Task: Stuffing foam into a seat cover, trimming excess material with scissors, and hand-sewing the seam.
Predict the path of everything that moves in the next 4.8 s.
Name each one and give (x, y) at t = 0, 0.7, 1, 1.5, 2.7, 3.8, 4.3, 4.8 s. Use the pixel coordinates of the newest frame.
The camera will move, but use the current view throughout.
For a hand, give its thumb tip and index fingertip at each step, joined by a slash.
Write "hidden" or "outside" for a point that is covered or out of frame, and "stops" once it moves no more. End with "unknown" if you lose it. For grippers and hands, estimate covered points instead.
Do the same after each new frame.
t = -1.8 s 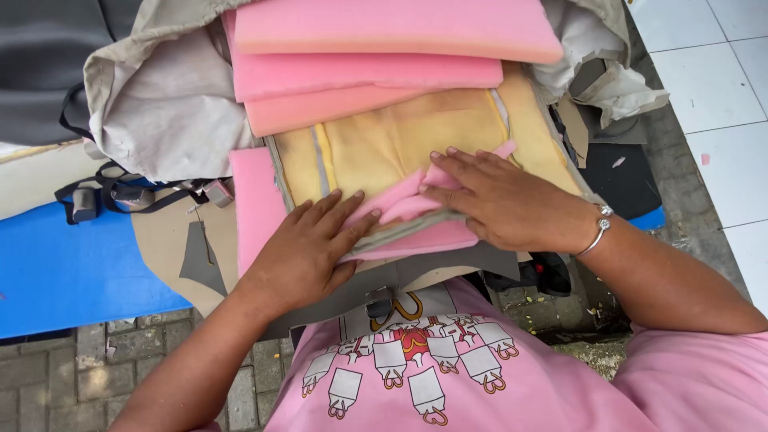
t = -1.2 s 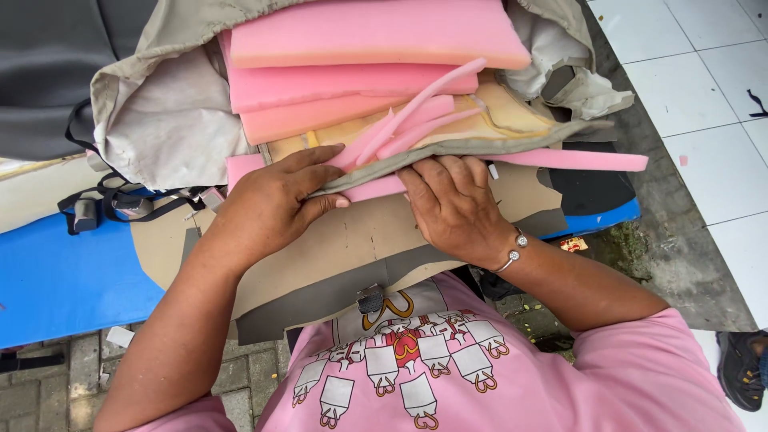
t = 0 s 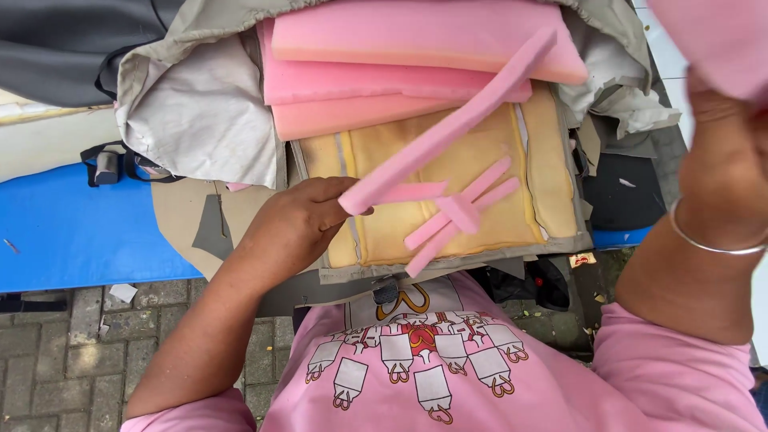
bunch of pink foam strips: (444, 150) (438, 212) (438, 212) (438, 212) (435, 207) (443, 221) (405, 44) (357, 69)
small rectangular pink foam sheet: hidden (402, 93) (420, 142) (416, 107) outside stops
beige seat cover: (198, 78) (198, 78) outside outside outside outside stops
left hand: (346, 210)/(368, 206) (340, 164)/(344, 141) (373, 26)/outside outside (333, 40)/(328, 0) (348, 202)/(356, 182) (387, 60)/(388, 24) (371, 75)/(382, 73)

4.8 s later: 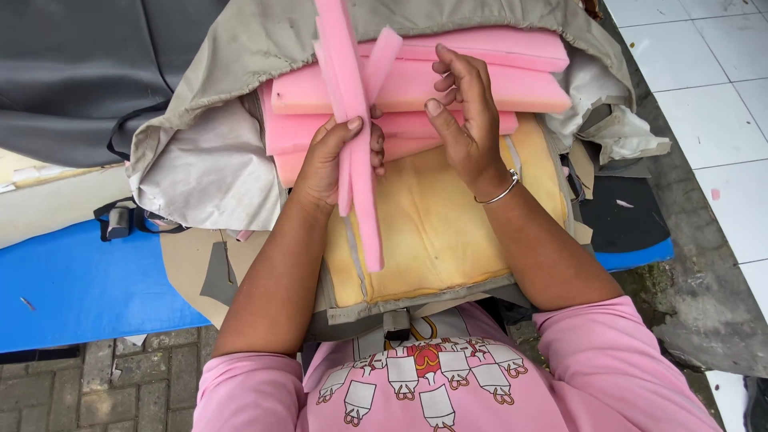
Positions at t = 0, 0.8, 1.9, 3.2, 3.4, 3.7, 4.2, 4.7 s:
bunch of pink foam strips: (350, 120) (384, 118) (431, 82) (291, 7) outside outside outside outside
small rectangular pink foam sheet: (492, 48) (492, 48) (492, 48) (492, 48) (492, 48) (492, 48) (492, 48) (448, 18)
large marked pink foam sheet: (414, 88) (414, 88) (414, 88) (414, 88) (414, 88) (414, 88) (414, 88) (407, 65)
bright pink foam sheet: (396, 126) (396, 126) (396, 126) (396, 126) (396, 126) (396, 126) (387, 113) (379, 99)
beige seat cover: (384, 17) (384, 17) (384, 17) outside outside outside outside outside
left hand: (365, 123)/(375, 120) (388, 142)/(392, 139) (428, 177)/(411, 169) outside outside outside (362, 115)/(362, 103) (344, 116)/(334, 87)
right hand: (430, 107)/(439, 56) (426, 116)/(420, 87) (413, 130)/(435, 82) (380, 62)/(322, 34) (305, 2)/outside (268, 1)/(281, 15) (417, 90)/(389, 68) (453, 45)/(422, 28)

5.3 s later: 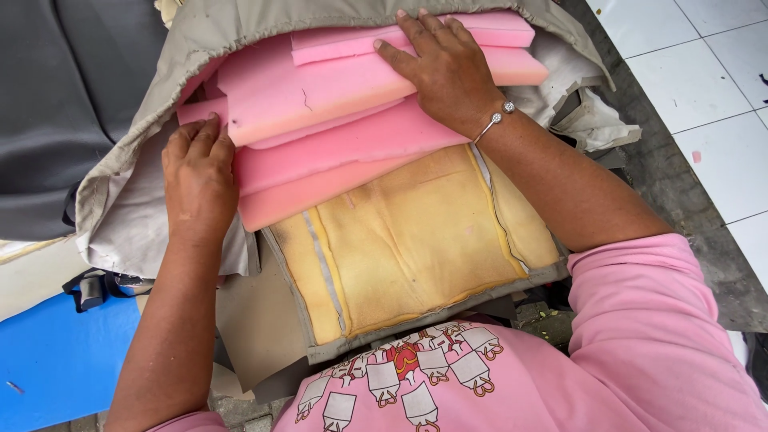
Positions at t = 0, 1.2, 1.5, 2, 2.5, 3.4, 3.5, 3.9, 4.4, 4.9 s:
small rectangular pink foam sheet: (402, 36) (418, 58) (418, 58) (418, 58) (399, 10) (419, 61) stops
large marked pink foam sheet: (366, 89) (379, 112) (380, 100) (389, 104) (381, 41) (396, 101) (390, 111) stops
bright pink foam sheet: (312, 127) (305, 153) (292, 143) (361, 136) (376, 76) (380, 143) (230, 167) stops
salmon pink foam sheet: (342, 180) (342, 180) (354, 172) (367, 174) (355, 146) (376, 172) (253, 203) stops
grey fabric scrap: (598, 122) (598, 122) (598, 122) (598, 122) (598, 122) (598, 122) (598, 122) (619, 124) (587, 132) (358, 200)
left hand: (232, 144)/(226, 131) (284, 205)/(266, 203) (356, 192)/(350, 180) (363, 148)/(368, 127) (326, 80)/(341, 68) (366, 179)/(369, 138) (367, 199)/(375, 148) (354, 164)/(359, 133) (367, 183)/(373, 147) (354, 200)/(351, 178)
right hand: (428, 65)/(380, 42) (442, 120)/(449, 127) (438, 116)/(445, 115) (407, 176)/(385, 159) (400, 155)/(375, 148) (427, 200)/(409, 169) (444, 209)/(429, 184) (552, 161)/(551, 143) (585, 146)/(579, 136) (442, 319)/(402, 264)

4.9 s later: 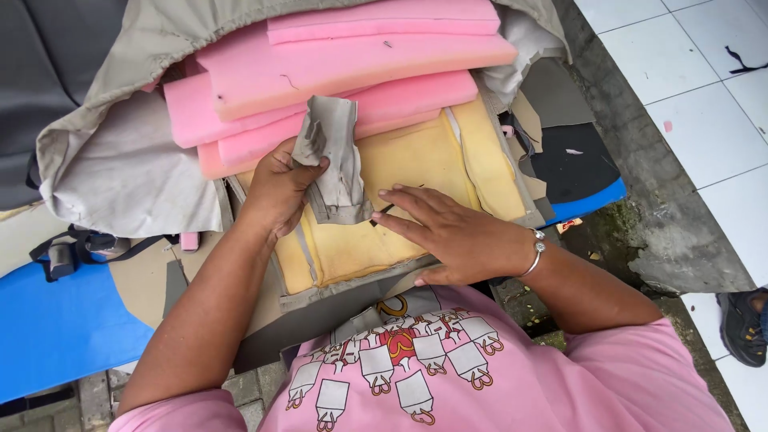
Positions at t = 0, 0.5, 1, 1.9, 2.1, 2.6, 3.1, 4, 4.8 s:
yellow foam-backed cover panel: (396, 192) (349, 155) (398, 77) (385, 211) stops
grey fabric scrap: (332, 158) (400, 265) (340, 136) (243, 83) (259, 88) (282, 92) (349, 87) (295, 91) (218, 65)
black and orange scissors: hidden (390, 211) (373, 220) (352, 60) (350, 64) (377, 51) (396, 48) (393, 53) (343, 101)
left hand: (329, 161)/(325, 139) (371, 255)/(395, 235) (311, 125)/(333, 105) (304, 92)/(288, 76) (336, 102)/(313, 93) (335, 132)/(320, 101) (318, 136)/(348, 108) (332, 116)/(316, 113) (285, 96)/(263, 86)
right hand: (418, 270)/(376, 215) (379, 104)/(357, 97) (406, 213)/(369, 203) (357, 92)/(342, 44) (342, 100)/(342, 55) (362, 86)/(368, 41) (379, 83)/(383, 57) (378, 82)/(388, 51) (356, 129)/(339, 103)

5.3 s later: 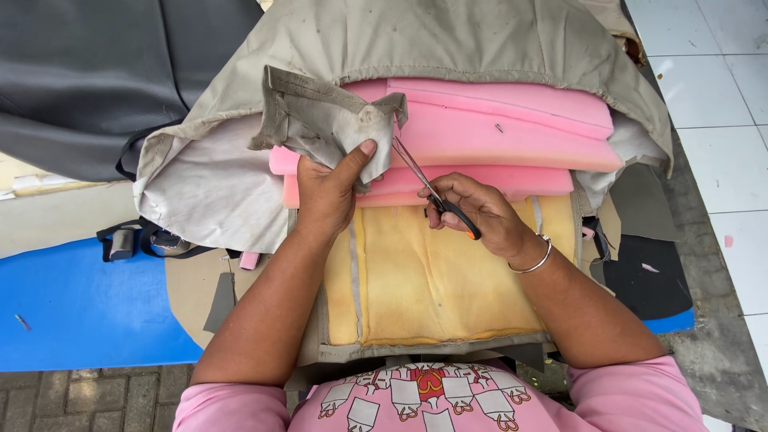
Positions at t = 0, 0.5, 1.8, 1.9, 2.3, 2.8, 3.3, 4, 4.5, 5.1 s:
grey fabric scrap: (330, 120) (344, 125) (360, 139) (360, 134) (380, 123) (359, 123) (366, 127) (379, 138) (383, 137) (378, 133)
black and orange scissors: (434, 194) (432, 192) (445, 186) (447, 184) (447, 188) (444, 186) (443, 187) (442, 185) (443, 187) (446, 181)
left hand: (370, 141)/(356, 132) (382, 137)/(370, 136) (374, 141)/(357, 130) (377, 141)/(359, 131) (377, 133)/(362, 121) (369, 132)/(355, 120) (371, 135)/(359, 126) (385, 139)/(372, 140) (389, 138)/(378, 138) (382, 143)/(369, 138)
right hand: (445, 215)/(424, 190) (446, 217)/(420, 192) (468, 203)/(436, 193) (468, 203)/(435, 191) (459, 204)/(440, 186) (459, 203)/(438, 184) (458, 212)/(442, 194) (455, 209)/(439, 192) (453, 211)/(440, 193) (456, 205)/(443, 186)

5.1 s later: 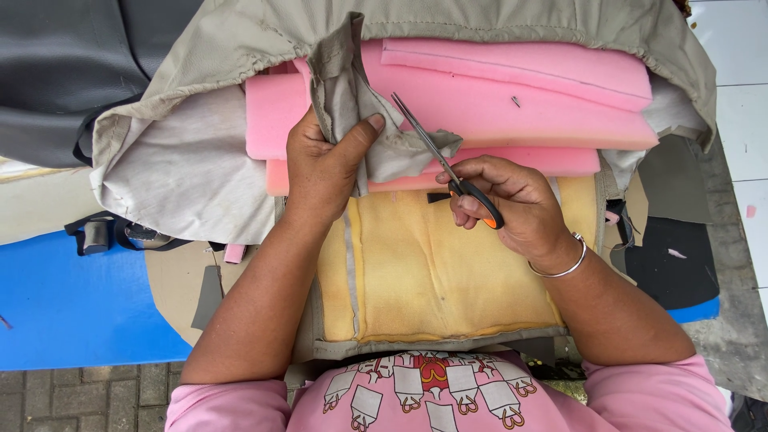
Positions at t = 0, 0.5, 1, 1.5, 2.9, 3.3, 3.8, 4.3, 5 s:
grey fabric scrap: (370, 114) (358, 111) (349, 102) (348, 100) (341, 103) (349, 110) (354, 114) (378, 123) (353, 116)
black and orange scissors: (450, 172) (453, 184) (467, 154) (452, 181) (448, 181) (445, 181) (432, 183) (432, 174) (434, 185)
left hand: (375, 126)/(360, 120) (358, 107)/(345, 104) (372, 114)/(346, 91) (373, 114)/(346, 91) (380, 107)/(352, 93) (384, 111)/(355, 92) (385, 108)/(358, 92) (394, 123)/(371, 104) (379, 108)/(352, 92)
right hand: (461, 201)/(447, 176) (463, 213)/(448, 185) (482, 191)/(462, 166) (465, 211)/(444, 183) (470, 214)/(441, 191) (467, 212)/(437, 194) (453, 213)/(420, 196) (449, 202)/(420, 185) (456, 213)/(425, 196)

